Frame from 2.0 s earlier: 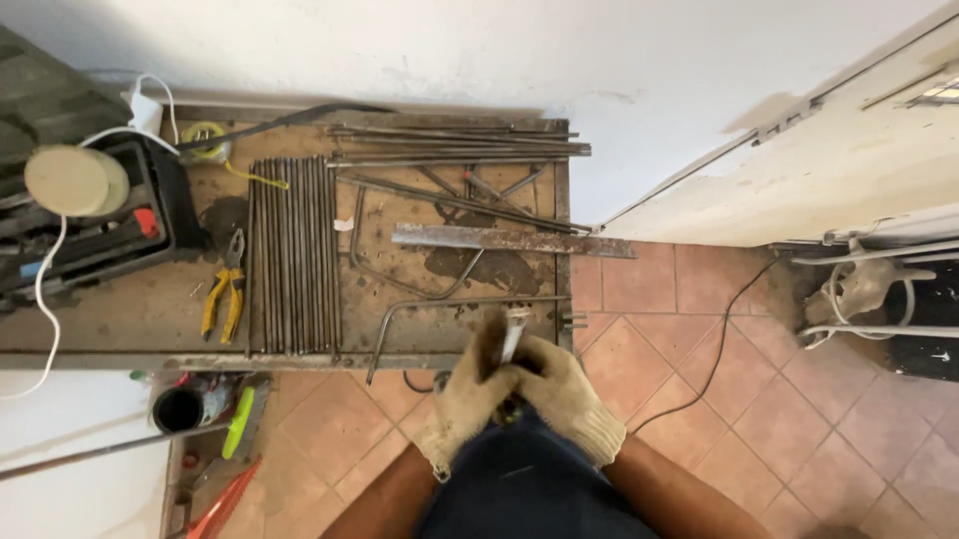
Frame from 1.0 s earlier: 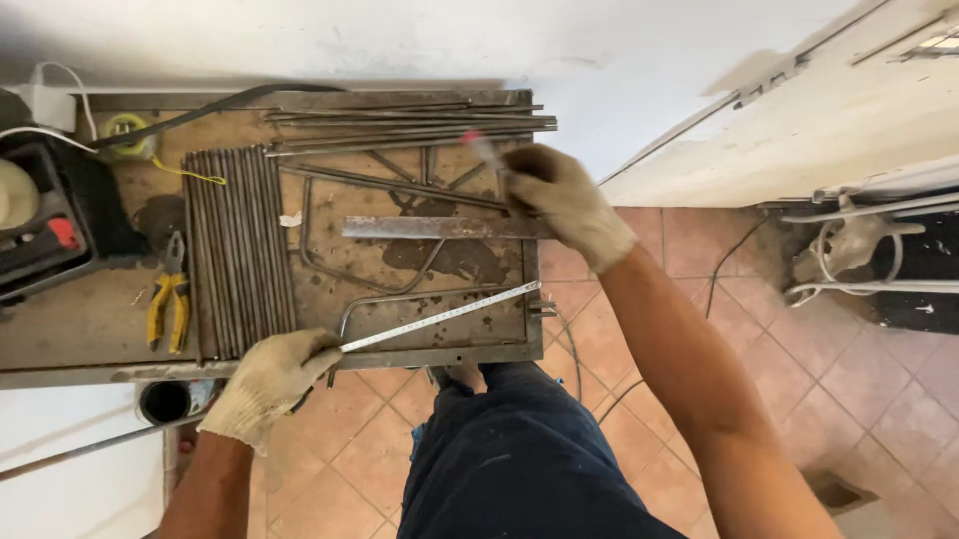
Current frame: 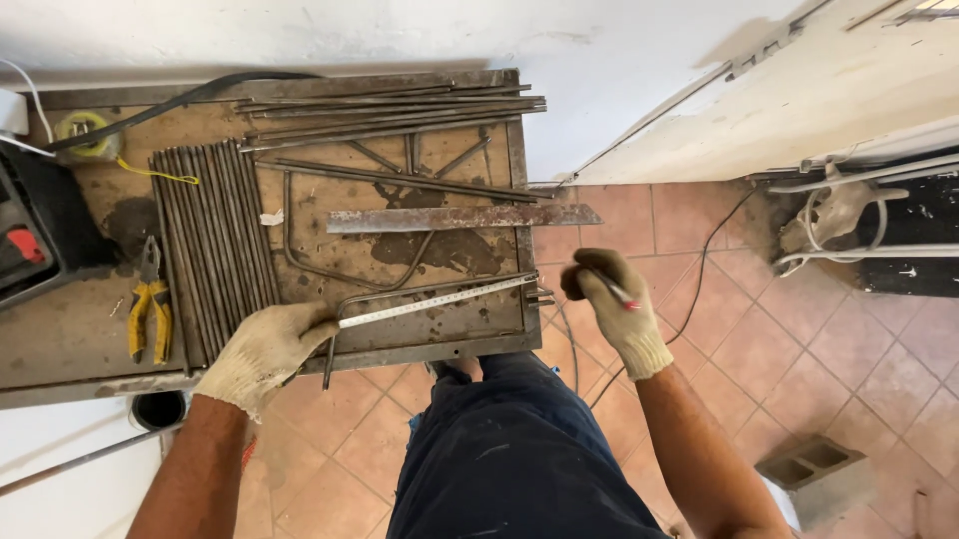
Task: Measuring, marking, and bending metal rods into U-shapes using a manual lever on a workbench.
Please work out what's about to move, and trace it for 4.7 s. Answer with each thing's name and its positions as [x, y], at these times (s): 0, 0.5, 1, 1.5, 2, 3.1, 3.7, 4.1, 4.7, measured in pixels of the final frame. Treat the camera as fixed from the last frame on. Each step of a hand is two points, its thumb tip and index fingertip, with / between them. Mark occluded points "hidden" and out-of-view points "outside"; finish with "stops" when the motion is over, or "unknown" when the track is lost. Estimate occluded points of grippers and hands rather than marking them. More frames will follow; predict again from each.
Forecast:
yellow and black tape measure: [304, 337] [304, 332] [304, 323] stops
red-capped pointed scribe: [611, 287] [571, 288] [579, 278] [484, 249] [467, 247] [469, 257] [470, 268] [472, 260] [464, 256]
left hand: [335, 323]/[332, 323] [331, 320]/[333, 319] [329, 309]/[321, 317] [328, 307]/[318, 312] [322, 306]/[320, 312] [321, 310]/[311, 322] stops
right hand: [572, 273]/[570, 255] [539, 283]/[547, 264] [546, 268]/[549, 244] [464, 264]/[465, 256] [453, 262]/[462, 260] [452, 273]/[455, 268] [450, 281]/[448, 273] [451, 273]/[451, 263] [447, 270]/[447, 261]

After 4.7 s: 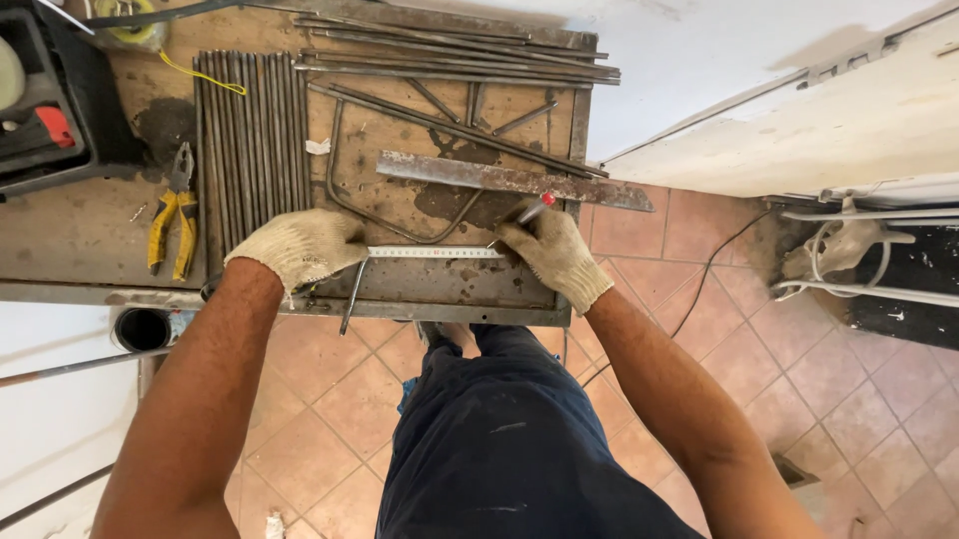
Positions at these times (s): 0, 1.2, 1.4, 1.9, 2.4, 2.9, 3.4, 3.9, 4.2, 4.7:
yellow and black tape measure: [336, 259] [336, 258] [336, 258] [338, 255] [256, 235] [231, 191] [217, 248] stops
red-capped pointed scribe: [523, 219] [520, 207] [519, 206] [537, 197] [526, 117] [522, 115] [553, 276] [524, 293] [520, 287] [515, 289]
bent steel rod with a short leg: [447, 247] [447, 247] [447, 247] [447, 247] [447, 247] [447, 247] [462, 251] stops
left hand: [367, 251]/[344, 263] [368, 247]/[347, 261] [369, 247]/[347, 259] [379, 255]/[357, 277] [298, 230]/[297, 244] [265, 196]/[244, 169] [449, 250]/[448, 254] [462, 249]/[454, 239] stops
right hand: [499, 230]/[499, 222] [500, 223]/[500, 223] [499, 220]/[505, 222] [502, 207]/[507, 216] [529, 141]/[562, 127] [529, 167]/[551, 158] [501, 264]/[506, 247] [487, 264]/[491, 260] [487, 262]/[489, 258] [483, 258]/[491, 254]

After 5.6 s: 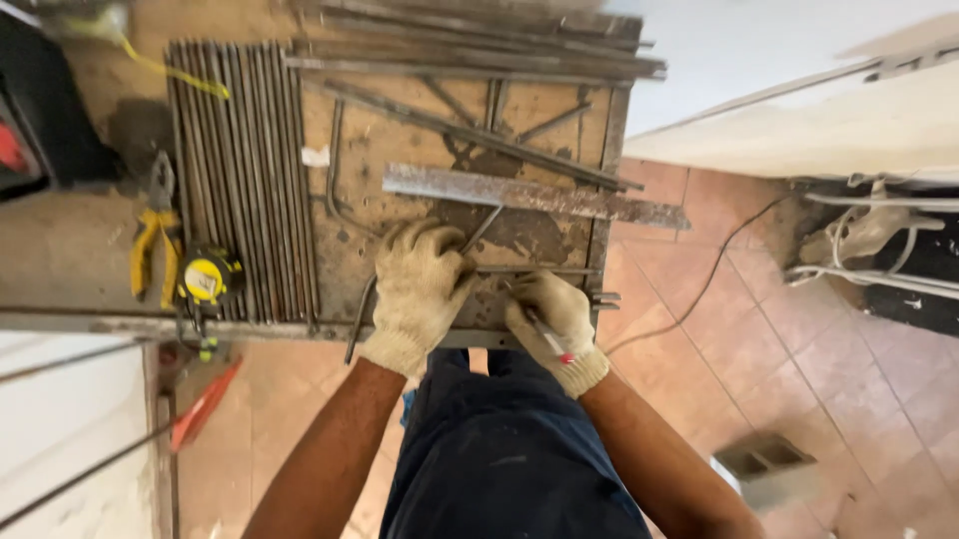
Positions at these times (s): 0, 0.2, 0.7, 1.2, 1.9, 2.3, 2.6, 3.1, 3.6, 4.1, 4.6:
red-capped pointed scribe: [542, 328] [563, 274] [493, 108] stops
bent steel rod with a short leg: [477, 268] [474, 269] [461, 275] [575, 312] [578, 306] [581, 306] [585, 307] [585, 308] [582, 315] [597, 312] [600, 312]
rusty square metal tube: [535, 196] [535, 196] [535, 196] [535, 196] [535, 196] [535, 196] [535, 196] [535, 196] [533, 200] [650, 326] [646, 328]
left hand: [480, 275]/[467, 262] [476, 274]/[467, 263] [400, 290]/[385, 284] [523, 318]/[508, 308] [537, 312]/[520, 309] [540, 312]/[519, 307] [544, 313]/[524, 312] [545, 315]/[519, 315] [543, 317]/[517, 324] [540, 318]/[515, 315] [550, 314]/[513, 322]
right hand: [507, 298]/[511, 293] [529, 239]/[547, 220] [540, 278]/[550, 263] [648, 330]/[649, 308] [640, 310]/[646, 301] [641, 309]/[646, 299] [643, 310]/[646, 301] [645, 314]/[648, 300] [560, 237]/[582, 209] [646, 401]/[679, 346] [640, 393]/[649, 371]

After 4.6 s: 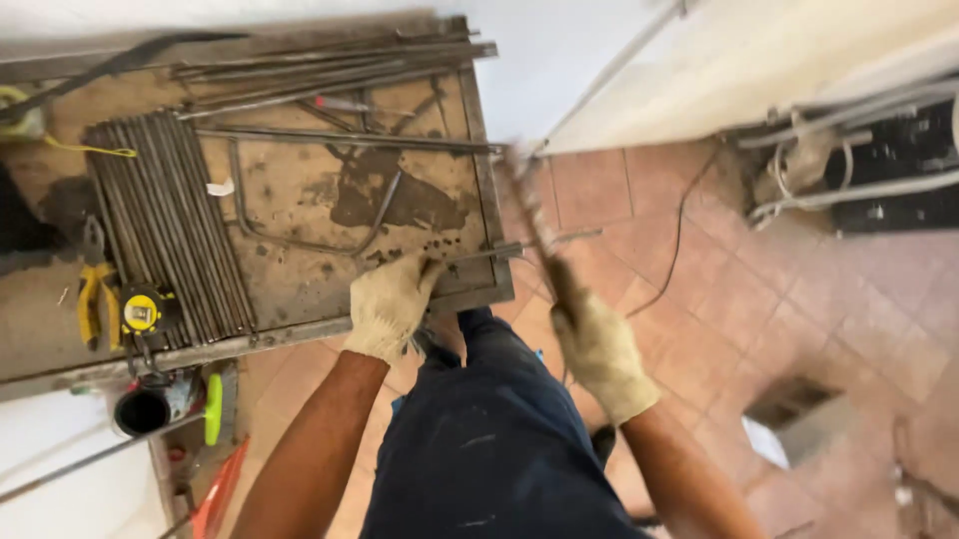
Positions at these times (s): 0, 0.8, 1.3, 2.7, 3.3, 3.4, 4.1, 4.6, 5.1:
bent steel rod with a short leg: [491, 252] [484, 254] [491, 253] [487, 253] [474, 262] [474, 259] [474, 251] [476, 256] [475, 259]
rusty square metal tube: [553, 262] [527, 274] [679, 272] [636, 235] [642, 235] [643, 231] [645, 234] [647, 236] [648, 245]
left hand: [445, 264]/[421, 284] [439, 269]/[421, 282] [442, 266]/[420, 279] [453, 264]/[420, 283] [384, 316]/[390, 340] [395, 341]/[409, 335] [410, 314]/[425, 344] [411, 311]/[431, 347] [408, 299]/[423, 347]
right hand: [557, 317]/[564, 297] [529, 316]/[525, 263] [666, 310]/[688, 287] [618, 255]/[632, 229] [644, 249]/[659, 237] [644, 247]/[663, 237] [649, 245]/[668, 235] [646, 247]/[672, 234] [640, 255]/[672, 246]

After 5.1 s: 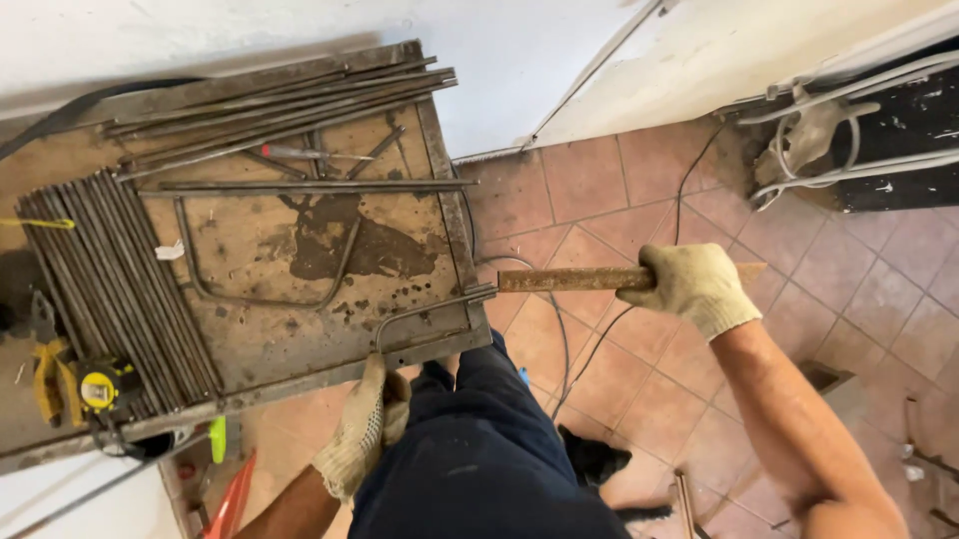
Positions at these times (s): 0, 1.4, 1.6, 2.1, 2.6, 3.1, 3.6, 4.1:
rusty square metal tube: [631, 279] [573, 383] [548, 395] [561, 437] [570, 474] [575, 469] [580, 468] [551, 416]
left hand: [377, 349]/[393, 402] [381, 348]/[393, 403] [381, 349]/[395, 403] [359, 360]/[401, 406] [365, 370]/[399, 375] [376, 362]/[418, 385] stops
right hand: [622, 291]/[657, 279] [577, 390]/[580, 415] [548, 404]/[552, 425] [561, 442]/[556, 463] [568, 491]/[569, 505] [576, 493]/[578, 509] [580, 496]/[582, 505] [543, 454]/[547, 446]

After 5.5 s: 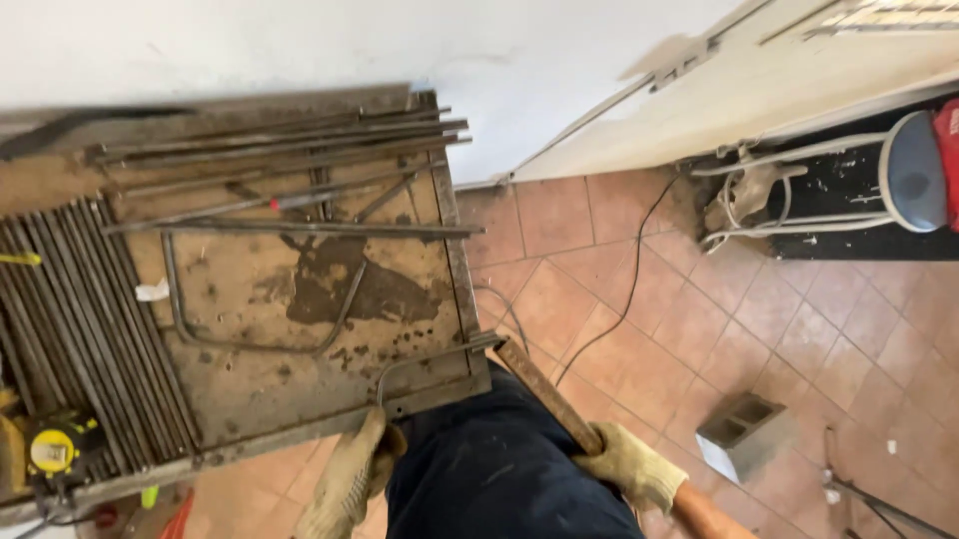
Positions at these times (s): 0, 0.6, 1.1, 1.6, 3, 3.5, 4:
bent steel rod with a short leg: [447, 350] [453, 357] [464, 369] [508, 383] [240, 358] [243, 344] [303, 382]
rusty square metal tube: [577, 427] [618, 478] [613, 359] [444, 215] [420, 210] stops
U-shaped steel rod: [253, 346] [253, 346] [253, 346] [253, 346] [253, 346] [251, 335] [316, 367]
left hand: [379, 401]/[398, 443] [391, 445]/[413, 444] [387, 493]/[427, 458] [561, 463]/[524, 446] [129, 280]/[158, 264] [163, 271]/[145, 260] [217, 354]/[193, 354]
right hand: [574, 458]/[577, 454] [618, 517]/[625, 510] [610, 389]/[619, 383] [480, 249]/[471, 220] [313, 340]/[328, 321] [302, 320]/[346, 332] [359, 330]/[400, 332]

